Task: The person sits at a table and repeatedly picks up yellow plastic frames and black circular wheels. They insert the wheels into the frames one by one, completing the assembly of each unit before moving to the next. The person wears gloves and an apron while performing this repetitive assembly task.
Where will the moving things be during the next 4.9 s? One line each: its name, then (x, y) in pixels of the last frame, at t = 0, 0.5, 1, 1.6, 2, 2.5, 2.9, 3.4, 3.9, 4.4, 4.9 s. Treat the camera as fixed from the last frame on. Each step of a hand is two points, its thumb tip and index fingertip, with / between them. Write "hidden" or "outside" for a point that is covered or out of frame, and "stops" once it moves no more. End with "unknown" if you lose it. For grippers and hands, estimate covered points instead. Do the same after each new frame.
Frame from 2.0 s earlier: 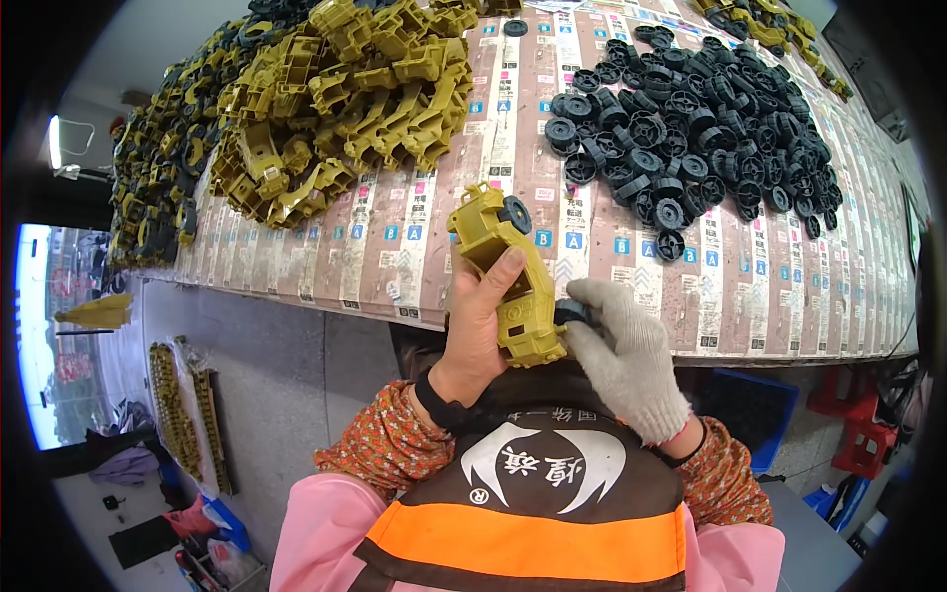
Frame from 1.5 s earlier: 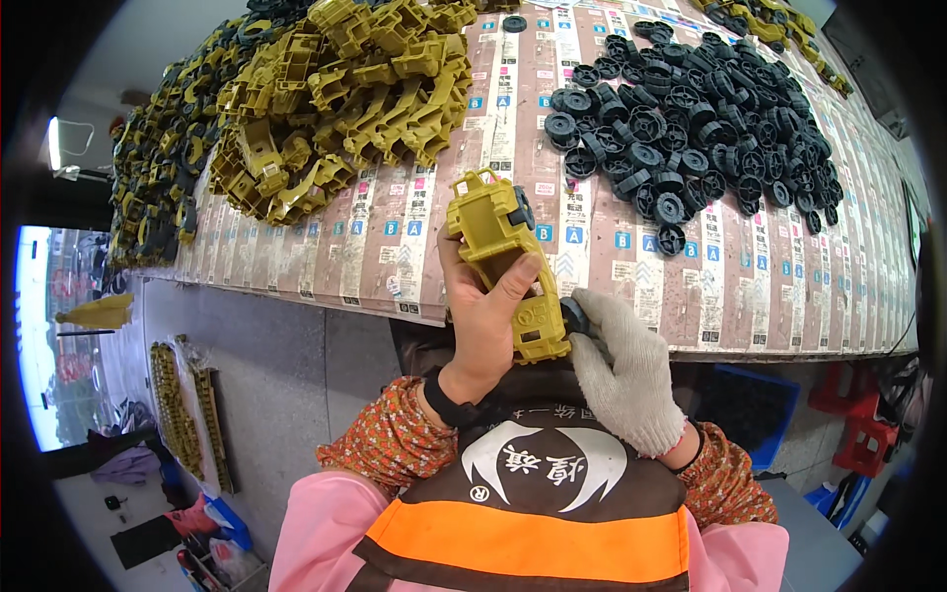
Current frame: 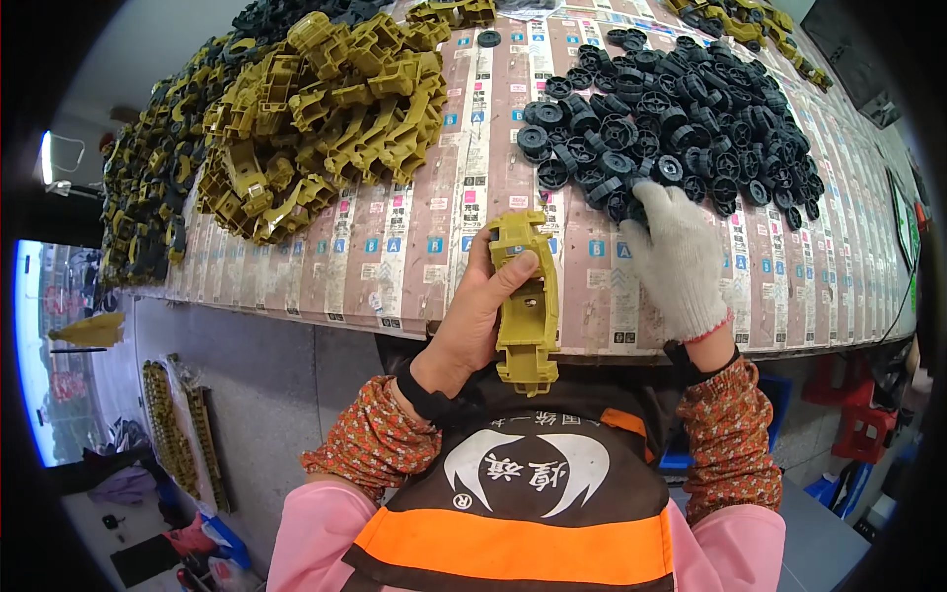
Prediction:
yellow plastic toy car frame: (525, 302) (540, 320) (555, 322) (552, 324) (520, 296) (514, 287) (512, 285) (547, 141) outside stops
yellow plastic toy car frame: hidden hidden hidden hidden hidden hidden hidden hidden (359, 133) (413, 76) (413, 146)
black plastic wheel: (639, 216) (588, 264) (598, 266) (581, 262) (534, 226) (517, 213) (519, 220) hidden hidden hidden hidden
black plastic wheel: hidden (641, 243) (641, 243) (641, 243) (627, 266) (567, 318) hidden hidden hidden hidden hidden
black plastic wheel: (488, 38) (488, 38) (488, 38) (488, 38) (488, 38) (488, 38) (488, 38) (488, 38) (488, 38) (488, 38) (484, 77)
left hand: (525, 249)/(522, 225) (547, 270)/(537, 220) (581, 310)/(547, 229) (574, 305)/(545, 226) (528, 256)/(495, 206) (529, 252)/(471, 193) (533, 270)/(450, 193) (481, 176)/(414, 133) (410, 117)/(398, 87) (429, 91)/(426, 57) (380, 161)/(414, 140)
right hand: (638, 223)/(644, 196) (607, 265)/(593, 242) (603, 293)/(603, 251) (650, 259)/(663, 263) (618, 271)/(628, 260) (574, 338)/(570, 302) (575, 358)/(560, 308) (542, 172)/(558, 169) outside (538, 24)/(538, 22) (494, 54)/(491, 35)

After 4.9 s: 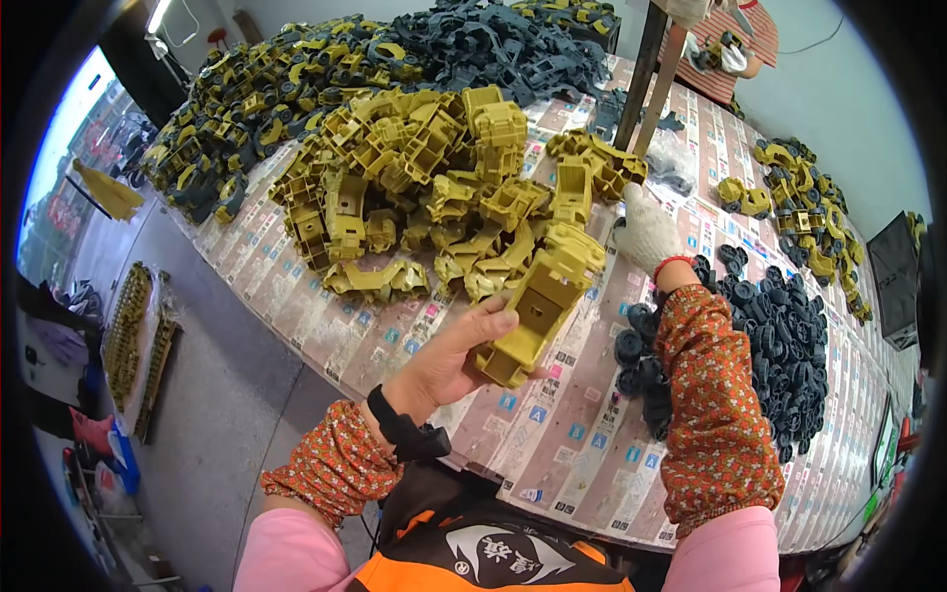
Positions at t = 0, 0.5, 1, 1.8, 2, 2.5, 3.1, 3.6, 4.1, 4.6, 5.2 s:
yellow plastic toy car frame: (539, 306) (520, 403) (535, 467) (571, 500) (562, 496) (542, 460) (549, 456) (551, 458) (579, 477) (618, 493) (554, 447)
black plastic wheel: (620, 264) (602, 362) (601, 437) (610, 470) (612, 477) (575, 414) (582, 412) (585, 414) hidden hidden hidden
black plastic wheel: hidden hidden hidden hidden hidden (655, 453) (584, 497) (580, 496) hidden hidden hidden
left hand: (510, 315)/(537, 293) (523, 381)/(544, 358) (553, 444)/(556, 402) (587, 514)/(591, 453) (592, 482)/(589, 439) (563, 436)/(560, 418) (578, 446)/(558, 405) (581, 452)/(560, 403) (600, 491)/(595, 419) (580, 461)/(606, 415) (577, 429)/(579, 404)
right hand: (623, 221)/(629, 200) (615, 368)/(601, 339) (616, 441)/(600, 410) (604, 507)/(614, 476) (647, 464)/(651, 450) (646, 454)/(659, 447) (585, 509)/(592, 486) (584, 516)/(592, 482) (596, 524)/(589, 499) (650, 514)/(650, 496) (794, 432)/(812, 419)

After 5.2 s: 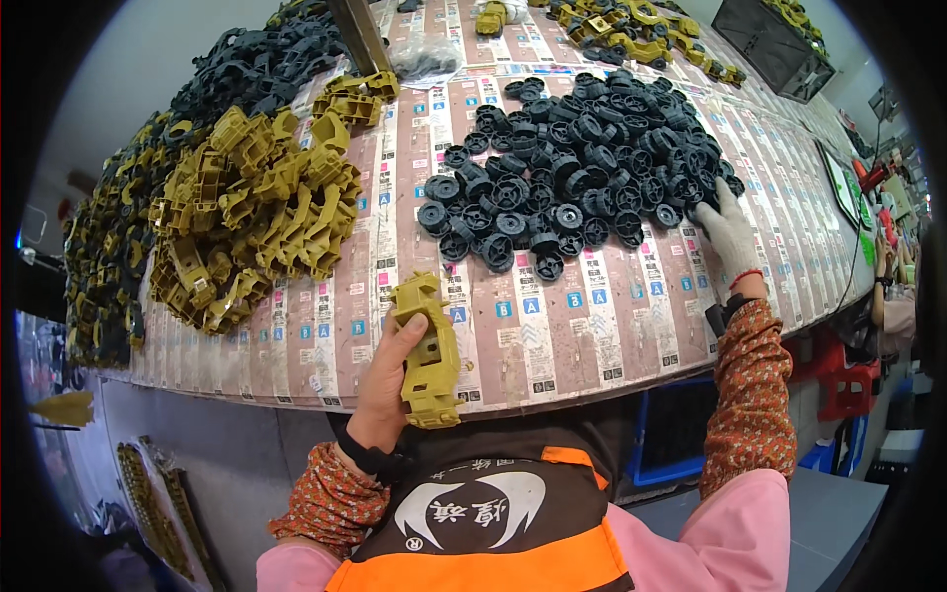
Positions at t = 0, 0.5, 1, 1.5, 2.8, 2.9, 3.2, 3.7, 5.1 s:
yellow plastic toy car frame: (426, 349) (494, 346) (477, 352) (477, 364) (507, 391) (507, 391) (486, 386) (453, 362) (431, 349)
black plastic wheel: hidden hidden (623, 295) (578, 318) hidden hidden (516, 347) (467, 308) hidden
left hand: (419, 319)/(424, 298) (496, 319)/(478, 285) (482, 323)/(471, 296) (483, 332)/(476, 304) (526, 399)/(496, 329) (526, 399)/(497, 328) (512, 377)/(486, 312) (451, 330)/(446, 303) (467, 354)/(364, 303)
right hand: (704, 205)/(720, 184) (617, 262)/(646, 209) (656, 276)/(653, 265) (576, 332)/(576, 303) (542, 388)/(533, 347) (544, 385)/(533, 348) (593, 271)/(586, 252) (573, 290)/(574, 270) (492, 411)/(477, 363)

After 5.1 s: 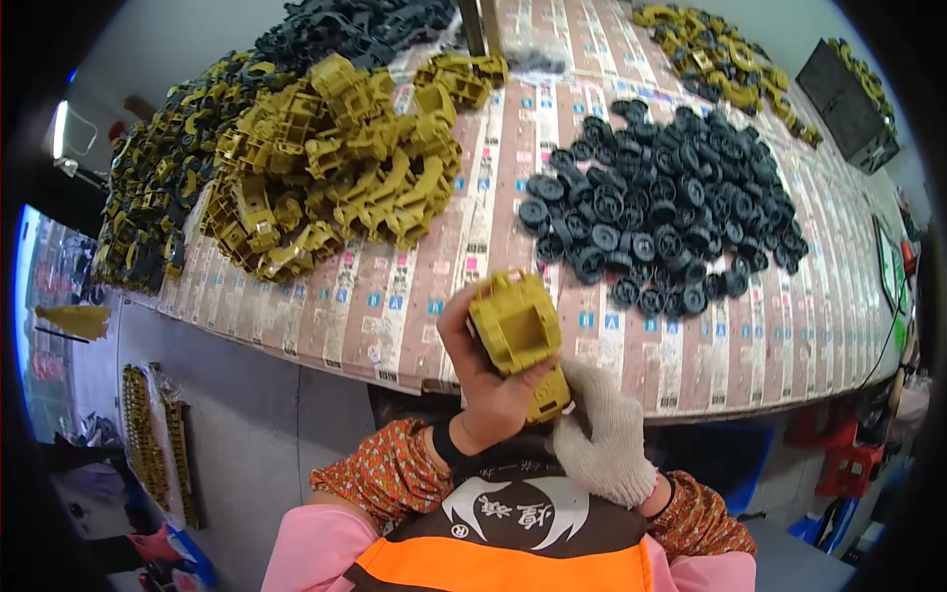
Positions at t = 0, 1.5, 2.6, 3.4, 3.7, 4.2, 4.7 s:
yellow plastic toy car frame: hidden (450, 105) (525, 372) (520, 399) (526, 399) (544, 408) (507, 369)
black plastic wheel: hidden (546, 188) (587, 335) (578, 358) (578, 359) (562, 341) (545, 323)
left hand: (561, 356)/(469, 283) (446, 123)/(437, 98) (535, 347)/(541, 305) (526, 369)/(531, 331) (545, 393)/(532, 335) (568, 421)/(554, 358) (528, 343)/(529, 317)
right hand: (561, 416)/(559, 366) (571, 190)/(555, 171) (592, 354)/(593, 307) (581, 378)/(581, 329) (575, 387)/(584, 338) (586, 416)/(592, 359) (666, 304)/(662, 285)

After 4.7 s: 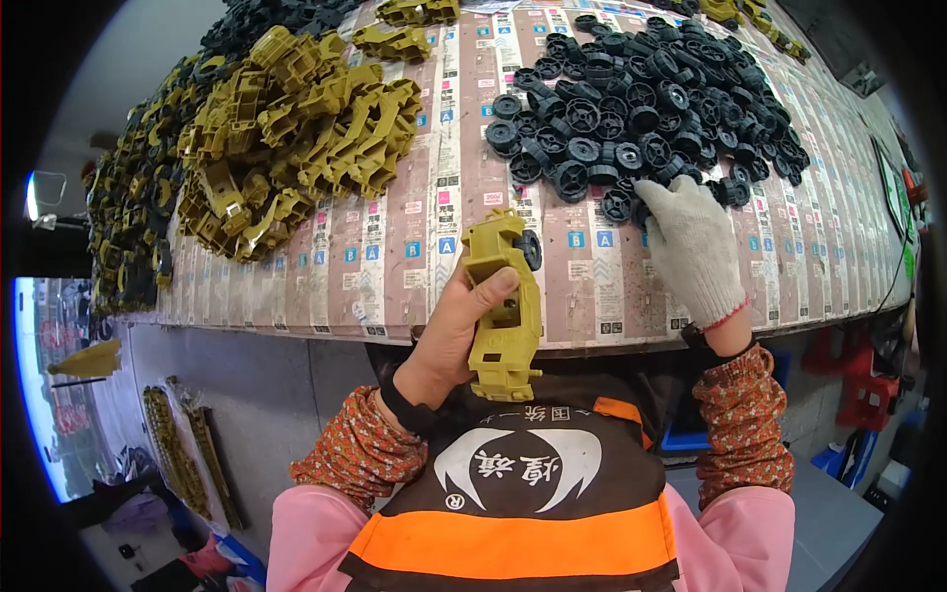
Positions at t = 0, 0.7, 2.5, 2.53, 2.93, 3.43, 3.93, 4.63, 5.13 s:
yellow plastic toy car frame: (503, 306) (492, 282) outside outside outside outside hidden hidden hidden
yellow plastic toy car frame: hidden hidden (389, 128) (389, 128) (414, 114) (526, 195) (514, 265) (511, 335) (513, 334)
black plastic wheel: (530, 249) (492, 219) hidden hidden hidden hidden hidden hidden hidden
black plastic wheel: (647, 212) (556, 318) hidden hidden hidden hidden hidden hidden hidden
black plastic wheel: hidden hidden hidden hidden hidden (690, 213) (593, 248) (556, 272) (555, 282)
left hand: (511, 271)/(513, 245) (505, 258)/(488, 235) (398, 175)/(368, 135) (401, 173)/(370, 134) (419, 136)/(401, 116) (483, 220)/(514, 191) (500, 254)/(463, 206) (514, 286)/(517, 262) (528, 300)/(512, 264)
right hand: (664, 216)/(656, 196) (563, 337)/(556, 298) outside (591, 0)/(586, 4) (719, 140)/(707, 119) (690, 223)/(707, 201) (589, 263)/(592, 241) (569, 287)/(555, 253) (571, 294)/(548, 264)

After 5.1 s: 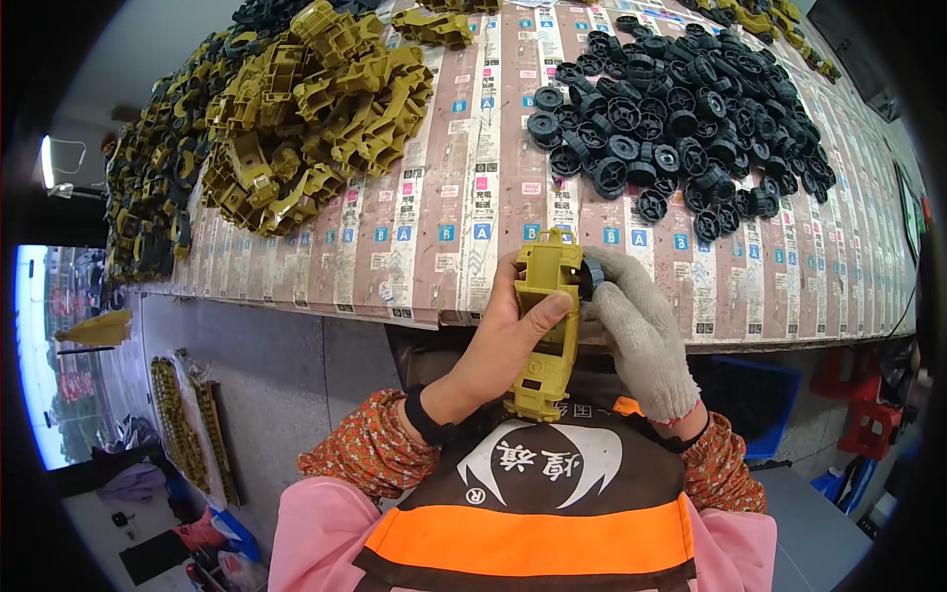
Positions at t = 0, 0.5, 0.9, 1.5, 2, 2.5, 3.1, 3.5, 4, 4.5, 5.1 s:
yellow plastic toy car frame: (545, 326) (543, 325) (545, 324) (548, 322) (555, 324) (564, 314) (534, 284) (512, 267) (511, 263) stops
black plastic wheel: (589, 277) (587, 271) (590, 270) (593, 276) (596, 281) (581, 259) (561, 231) (525, 207) (518, 202) (509, 197) hidden
black plastic wheel: (650, 206) (650, 206) (650, 206) (650, 206) (650, 206) (650, 206) (655, 206) (618, 256) (578, 300) (574, 300) hidden
left hand: (564, 292)/(546, 255) (555, 292)/(544, 257) (561, 296)/(548, 257) (571, 300)/(549, 256) (579, 316)/(548, 261) (591, 331)/(552, 257) (547, 251)/(535, 223) (516, 222)/(515, 211) (519, 223)/(504, 208) (513, 224)/(496, 209) (537, 241)/(480, 199)
right hand: (605, 290)/(583, 258) (610, 281)/(586, 265) (598, 287)/(595, 271) (604, 283)/(595, 257) (599, 309)/(599, 260) (587, 339)/(589, 275) (668, 202)/(686, 208) (632, 248)/(637, 235) (590, 315)/(584, 295) (580, 314)/(574, 289) (573, 343)/(564, 292)

